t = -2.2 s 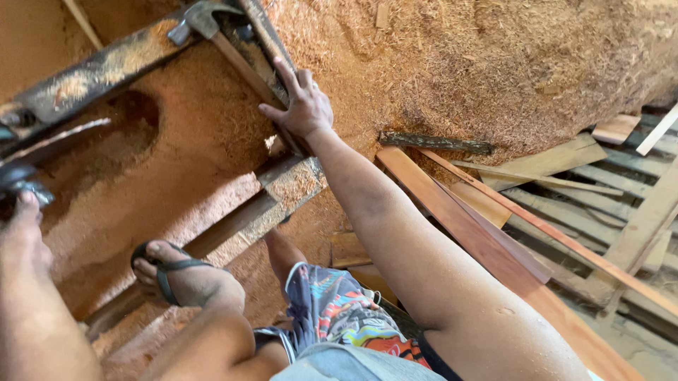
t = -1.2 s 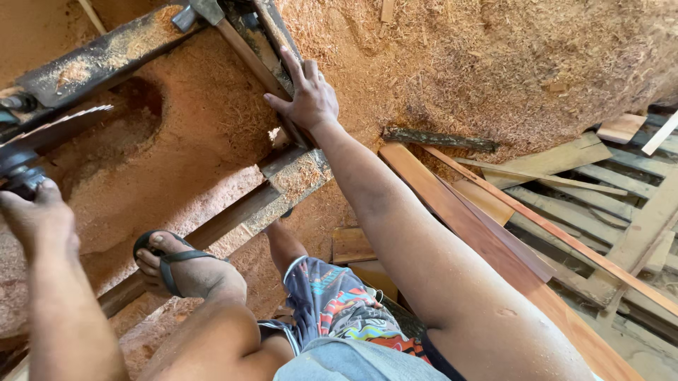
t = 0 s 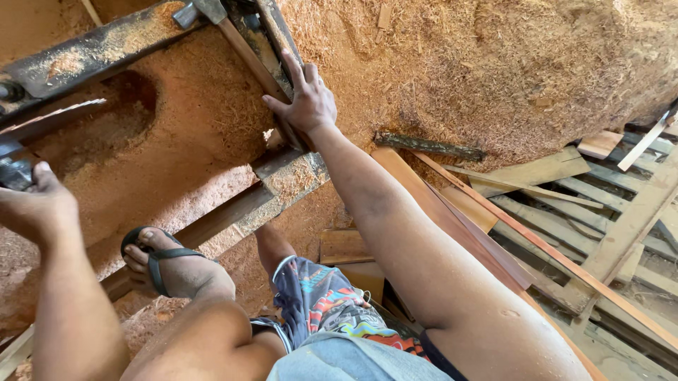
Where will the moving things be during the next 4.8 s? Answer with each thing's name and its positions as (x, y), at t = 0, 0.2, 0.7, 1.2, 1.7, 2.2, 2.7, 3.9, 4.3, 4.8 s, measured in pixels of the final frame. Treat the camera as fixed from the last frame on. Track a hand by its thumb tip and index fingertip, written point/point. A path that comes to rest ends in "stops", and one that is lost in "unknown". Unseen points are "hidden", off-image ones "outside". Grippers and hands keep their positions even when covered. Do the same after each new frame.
left hand: (38, 160)/outside (29, 160)/(18, 159) (37, 147)/(32, 147) (47, 156)/(20, 164) (19, 159)/(21, 163) (26, 150)/(25, 165) (17, 158)/(17, 163) (18, 148)/(19, 150) (37, 139)/(33, 148) (46, 153)/(41, 155)

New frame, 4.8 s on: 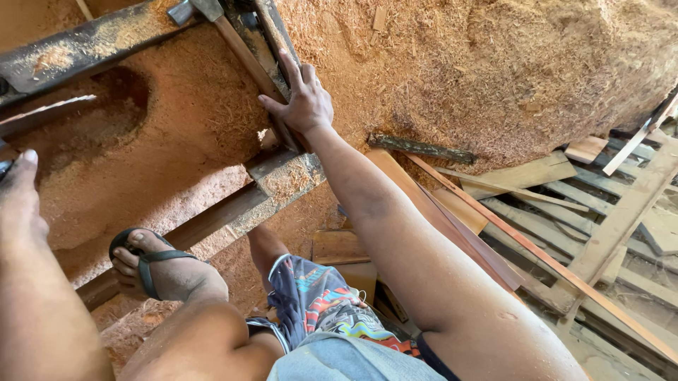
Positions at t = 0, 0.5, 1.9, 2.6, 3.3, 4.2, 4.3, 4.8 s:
large hex nut: (4, 170) (15, 176) hidden hidden (13, 183) (45, 164) (46, 159) (60, 159)
left hand: (31, 151)/(25, 152) (5, 153)/(7, 157) (38, 156)/(27, 158) unknown
right hand: (258, 101)/(283, 44) (258, 100)/(282, 44) (255, 98)/(281, 42) (255, 98)/(282, 40) (255, 102)/(282, 45) (275, 100)/(299, 51) (276, 101)/(300, 52) (281, 97)/(304, 48)

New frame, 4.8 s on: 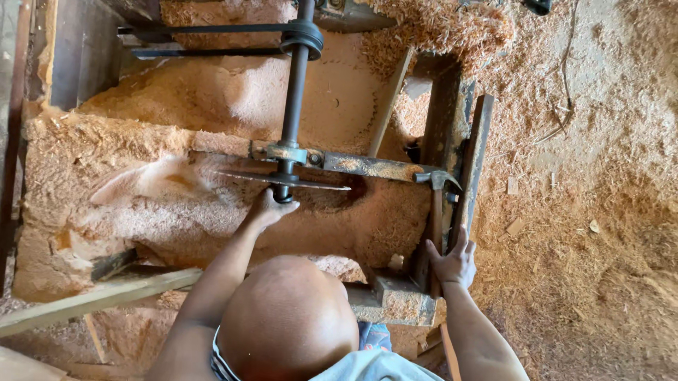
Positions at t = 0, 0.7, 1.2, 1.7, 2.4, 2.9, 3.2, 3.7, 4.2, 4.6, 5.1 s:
large hex nut: (282, 195) (304, 266) (369, 234) (406, 176) (396, 166) stops
round metal flange washer: (284, 181) (284, 181) (284, 181) (284, 181) (284, 181) (284, 181) (284, 181) (284, 181) (283, 184) (281, 197) (281, 195)
left hand: (302, 202)/(290, 196) (315, 257)/(309, 263) (286, 259)/(296, 261) (247, 254)/(256, 251) (248, 257)/(252, 257) (247, 252)/(251, 252) (243, 238)/(244, 234) (260, 171)/(255, 163) (290, 168)/(286, 168) (288, 183)/(287, 185) (297, 176)/(290, 178)
right hand: (427, 243)/(466, 225) (342, 278)/(356, 250) (362, 235)/(373, 222) (397, 176)/(414, 161) (392, 175)/(402, 149) (413, 199)/(445, 178) (445, 246)/(468, 246) (444, 245)/(460, 253) stops

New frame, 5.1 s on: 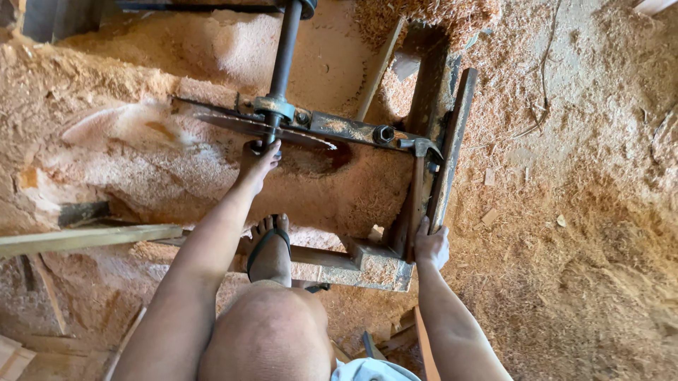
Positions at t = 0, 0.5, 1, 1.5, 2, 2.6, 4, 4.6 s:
left hand: (283, 136)/(276, 140) (281, 135)/(276, 138) (278, 134)/(270, 136) (282, 154)/(264, 131) (268, 154)/(276, 141) (267, 154)/(274, 144) (265, 158)/(267, 152) (270, 160)/(264, 151)

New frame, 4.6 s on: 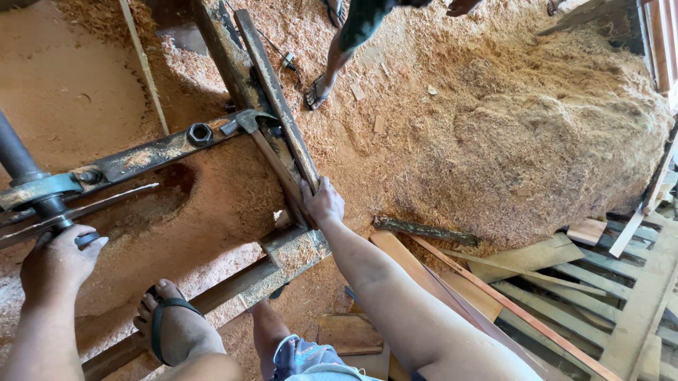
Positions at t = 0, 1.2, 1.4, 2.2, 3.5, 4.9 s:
round metal flange washer: (78, 239) (80, 239) (79, 239) (82, 239) (83, 244) (195, 293)
left hand: (108, 235)/(92, 231) (114, 218)/(101, 218) (116, 220)/(106, 221) (113, 229)/(96, 226) (114, 229)/(105, 218) (208, 292)/(200, 277)

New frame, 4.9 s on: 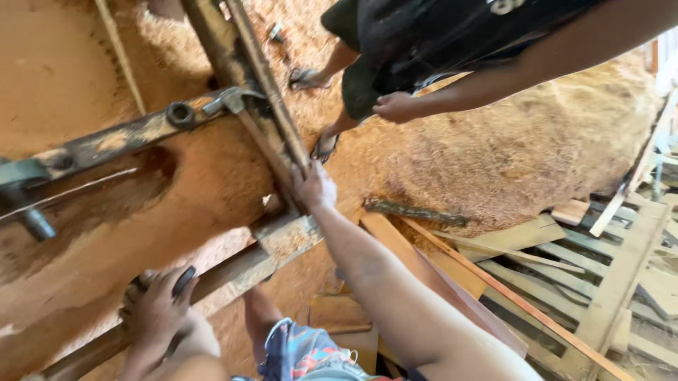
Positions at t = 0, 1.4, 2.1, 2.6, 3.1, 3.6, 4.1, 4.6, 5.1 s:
round metal flange washer: (182, 283) (187, 216) (155, 177) (128, 144) stops
circular saw blade: (30, 207) (30, 207) (30, 207) (30, 207) (30, 207) (30, 207) (30, 207) (71, 185) (76, 262)
left hand: (197, 280)/(187, 265) (196, 228)/(191, 208) (155, 127)/(149, 116) (109, 190)/(79, 165) outside (17, 303)/outside (20, 259)/outside (22, 212)/(18, 211) (53, 294)/(51, 293)
right hand: (293, 164)/(311, 161) (299, 169)/(317, 168) (281, 171)/(303, 165) (284, 172)/(304, 167) (307, 159)/(324, 158) (309, 157)/(324, 154) (308, 156)/(324, 154) (310, 155)/(325, 156) (307, 160)/(323, 163)

